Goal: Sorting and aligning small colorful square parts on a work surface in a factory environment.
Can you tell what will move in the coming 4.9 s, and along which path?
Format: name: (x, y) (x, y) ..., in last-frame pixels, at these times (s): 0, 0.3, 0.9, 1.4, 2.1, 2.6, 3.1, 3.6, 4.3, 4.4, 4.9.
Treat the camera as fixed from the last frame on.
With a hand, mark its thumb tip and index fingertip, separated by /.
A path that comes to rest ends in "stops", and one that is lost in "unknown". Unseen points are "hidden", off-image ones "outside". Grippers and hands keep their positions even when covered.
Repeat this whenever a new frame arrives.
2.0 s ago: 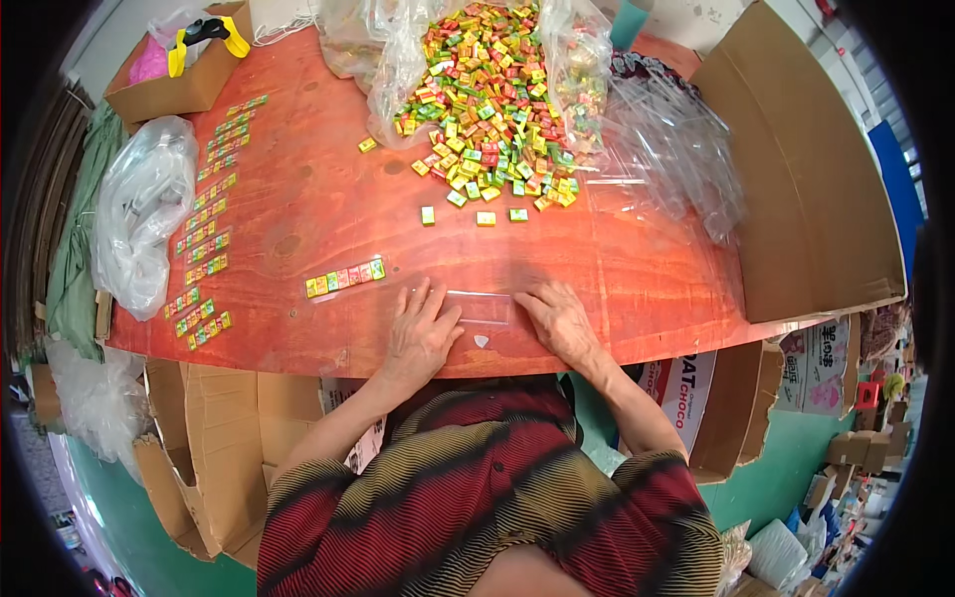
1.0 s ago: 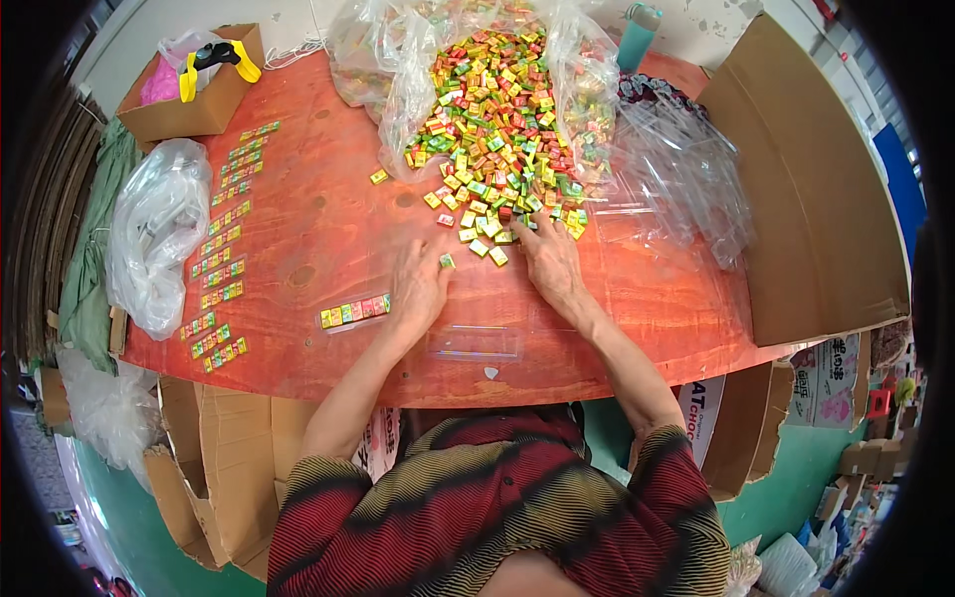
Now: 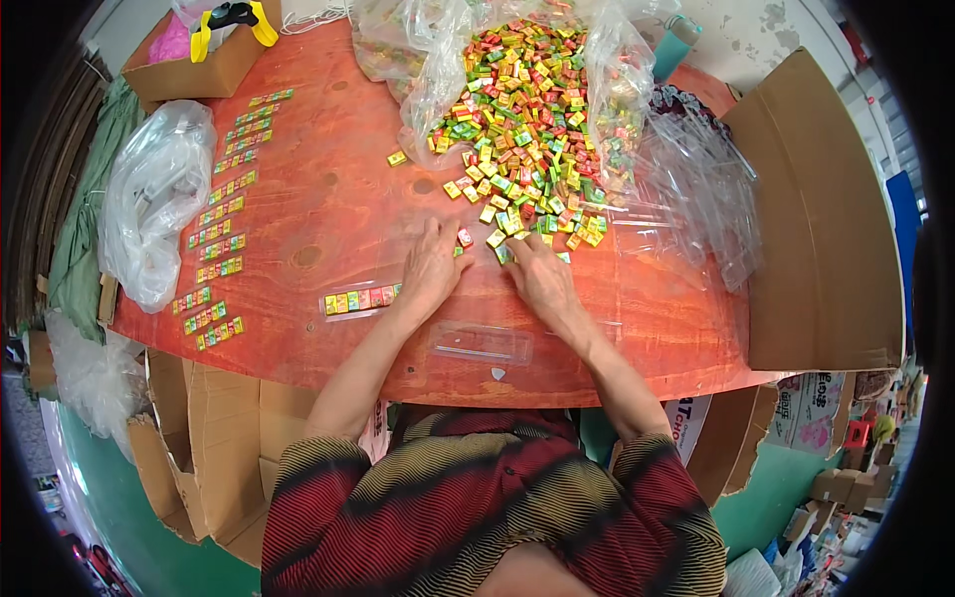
left hand: (467, 254)/(457, 227) (474, 265)/(475, 237) (460, 271)/(473, 239) (496, 284)/(504, 245) (508, 278)/(509, 257) (510, 279)/(511, 258) (510, 279)/(514, 259) (512, 283)/(514, 260) (502, 285)/(508, 260) stops
right hand: (510, 266)/(513, 248) (494, 255)/(503, 239) (497, 259)/(502, 248) (522, 274)/(519, 245) (535, 280)/(541, 266) (552, 268)/(560, 257) (565, 246)/(573, 238) (526, 216)/(530, 210) (522, 274)/(520, 259) (522, 274)/(522, 258) (544, 287)/(551, 263)

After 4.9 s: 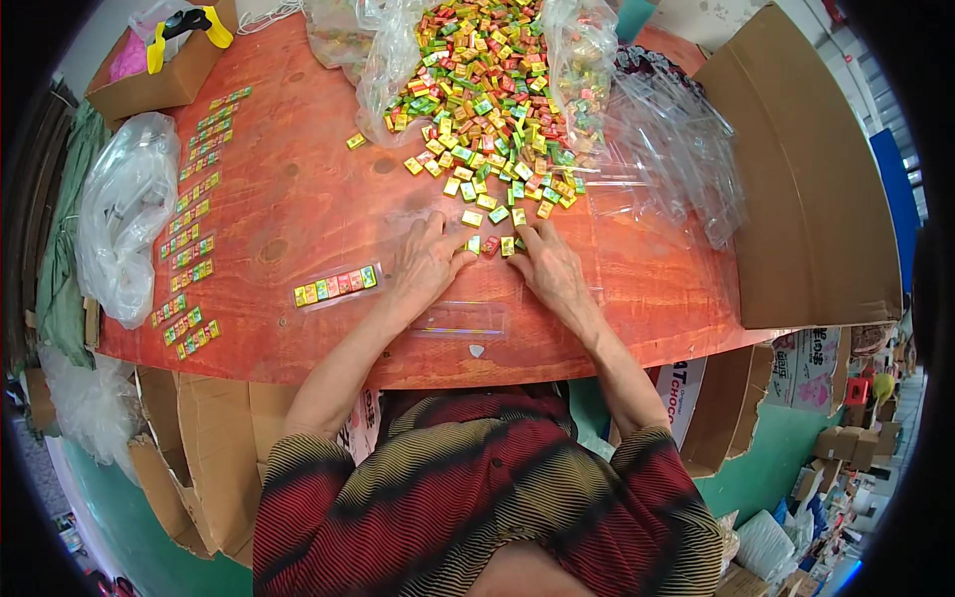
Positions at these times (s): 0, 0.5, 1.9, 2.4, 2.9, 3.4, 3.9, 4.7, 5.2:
clear plastic tray: (460, 319) (460, 319) (460, 319) (460, 319) (460, 319) (460, 319) (456, 332) (389, 337) (320, 298)
clear plastic tray: hidden hidden (565, 299) (565, 299) (565, 299) (565, 299) (565, 299) (565, 299) (509, 310)
row of colorful square parts: (480, 245) (479, 246) (475, 249) (474, 250) (473, 248) (460, 319) (459, 332) (390, 337) (320, 298)
left hand: (473, 261)/(476, 235) (469, 263)/(472, 237) (453, 262)/(468, 238) (445, 262)/(467, 234) (463, 263)/(471, 237) (448, 342)/(445, 311) (459, 371)/(450, 319) (434, 359)/(420, 304) (344, 303)/(331, 261)
right hand: (518, 259)/(523, 233) (501, 258)/(505, 233) (503, 268)/(488, 237) (503, 268)/(496, 242) (495, 268)/(488, 240) (491, 341)/(484, 311) (470, 391)/(476, 335) (447, 383)/(440, 334) (491, 325)/(492, 285)

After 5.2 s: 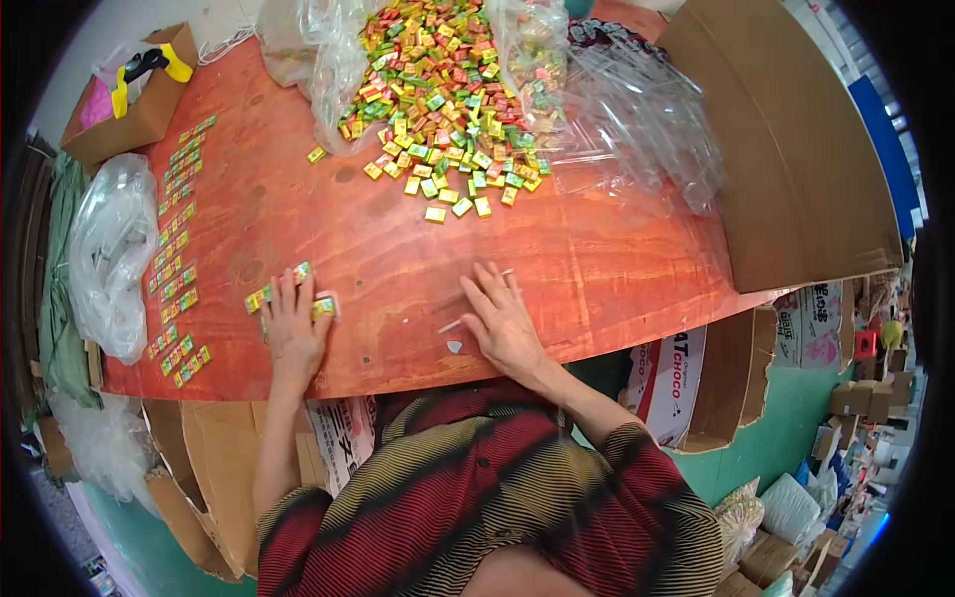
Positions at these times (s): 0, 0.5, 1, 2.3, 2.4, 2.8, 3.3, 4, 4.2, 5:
clear plastic tray: (477, 303) (455, 298) (445, 296) (427, 289) (424, 289) (424, 283) (426, 289) (418, 287) (423, 292) (423, 306)
clear plastic tray: (589, 181) (588, 197) (580, 214) (526, 282) stops
clear plastic tray: hidden hidden hidden hidden hidden hidden (575, 160) (585, 244) (592, 253) (597, 253)
left hand: (326, 316)/(308, 276) (471, 350)/(468, 310) (432, 336)/(449, 311) (428, 322)/(432, 300) (426, 322)/(430, 301) (427, 317)/(432, 297) (423, 317)/(431, 300) (424, 311)/(431, 287) (428, 319)/(437, 291) (408, 95)/(395, 71)
right hand: (470, 320)/(465, 280) (577, 213)/(577, 207) (569, 231)/(566, 210) (525, 135)/(525, 132) (523, 141)/(521, 138) (497, 178)/(501, 151) (549, 177)/(548, 152) (533, 280)/(539, 245) (540, 292)/(545, 253) (451, 95)/(446, 77)

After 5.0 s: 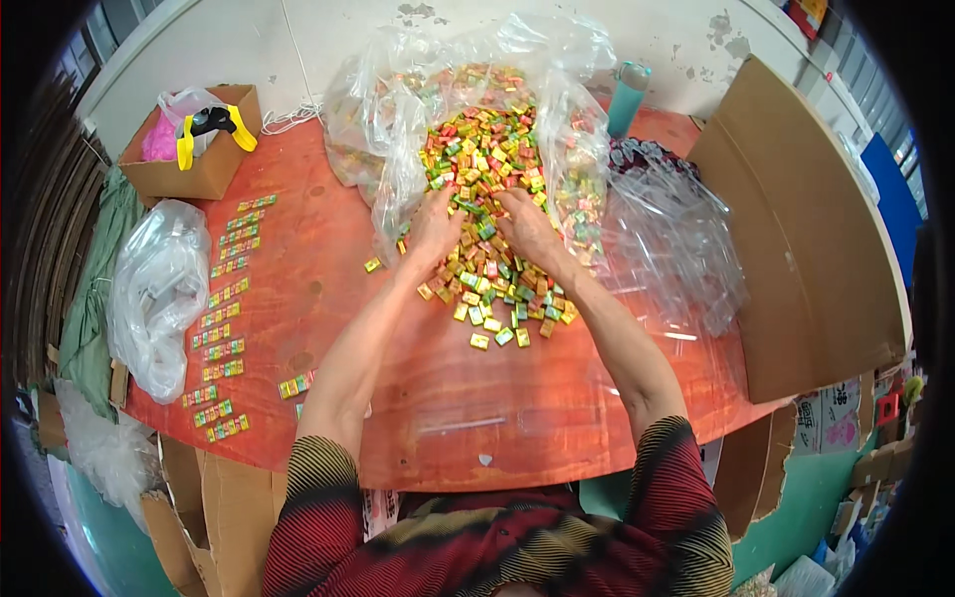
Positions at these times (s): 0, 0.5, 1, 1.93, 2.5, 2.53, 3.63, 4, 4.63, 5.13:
handful of colorful square parts: (477, 149) (471, 157) (465, 164) (493, 309) (483, 316) (483, 316) hidden hidden hidden hidden
row of colorful square parts: hidden hidden hidden hidden hidden hidden hidden (467, 362) (482, 373) (497, 374)
left hand: (464, 214)/(452, 188) (456, 137)/(426, 134) (457, 126)/(457, 138) (498, 321)/(498, 299) (492, 444)/(489, 412) (492, 445)/(489, 414) (463, 370)/(466, 349) (463, 374)/(467, 353) (481, 388)/(484, 364) (496, 388)/(499, 363)
right hand: (503, 219)/(500, 200) (487, 156)/(500, 135) (458, 150)/(466, 144) (513, 324)/(504, 314) (550, 385)/(545, 366) (549, 393)/(544, 374) (508, 356)/(506, 342) (491, 372)/(477, 361) (514, 378)/(511, 366) (551, 357)/(554, 343)

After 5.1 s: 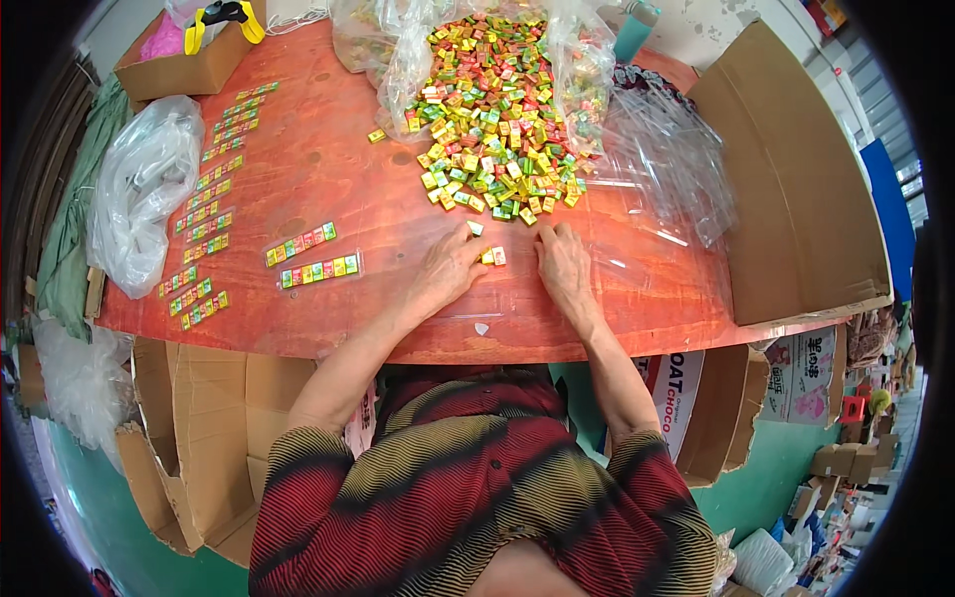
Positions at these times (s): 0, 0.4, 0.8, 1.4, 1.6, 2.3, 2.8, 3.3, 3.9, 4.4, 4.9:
row of colorful square parts: (488, 257) (482, 254) (484, 254) (469, 257) (471, 257) (494, 256) (484, 255) stops
left hand: (486, 271)/(490, 245) (474, 268)/(474, 242) (467, 269)/(469, 247) (471, 273)/(469, 245) (470, 270)/(470, 249) (494, 280)/(494, 241) (483, 273)/(483, 243) (483, 273)/(483, 249) (483, 272)/(484, 248) (482, 274)/(483, 247) (472, 271)/(476, 242)
right hand: (541, 248)/(546, 233) (543, 247)/(541, 232) (529, 246)/(529, 222) (476, 235)/(471, 222) (485, 231)/(484, 219) (516, 264)/(519, 241) (506, 254)/(507, 232) (530, 239)/(532, 227) (515, 256)/(514, 239) (519, 260)/(520, 242) (513, 274)/(510, 236)

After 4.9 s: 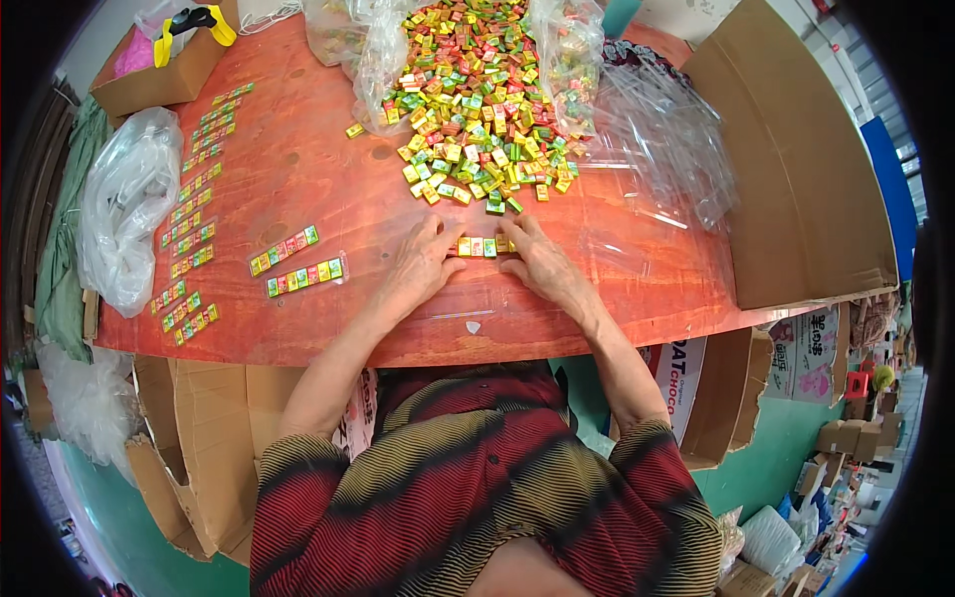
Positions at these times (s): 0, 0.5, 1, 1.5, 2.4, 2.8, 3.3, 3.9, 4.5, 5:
clear plastic tray: (448, 303) (448, 303) (448, 303) (442, 308) (331, 319) (319, 318) stops
clear plastic tray: (552, 300) (552, 300) (552, 300) (552, 300) (460, 310) (473, 302) stops
row of colorful square parts: (477, 246) (473, 245) (451, 302) (443, 308) (332, 319) (317, 319) stops
yellow square part: hidden hidden hidden hidden hidden (427, 198) (443, 204) (441, 221) (444, 225) (446, 228)
yellow-green square part: hidden hidden hidden hidden hidden (448, 204) (460, 222) (460, 222) (461, 231) (461, 232)
left hand: (465, 264)/(468, 233) (467, 261)/(468, 237) (441, 321)/(437, 292) (446, 345)/(434, 304) (364, 329)/(358, 299) (386, 308)/(380, 281) (445, 220)/(439, 195) (444, 232)/(443, 215) (440, 240)/(439, 220) (432, 240)/(432, 213)
right hand: (508, 264)/(503, 225) (493, 259)/(487, 234) (488, 325)/(476, 291) (465, 369)/(478, 304) (465, 253)/(454, 225) (461, 227)/(452, 205) (499, 198)/(491, 189) (485, 222)/(491, 217) (485, 239)/(481, 223) (476, 250)/(477, 232)

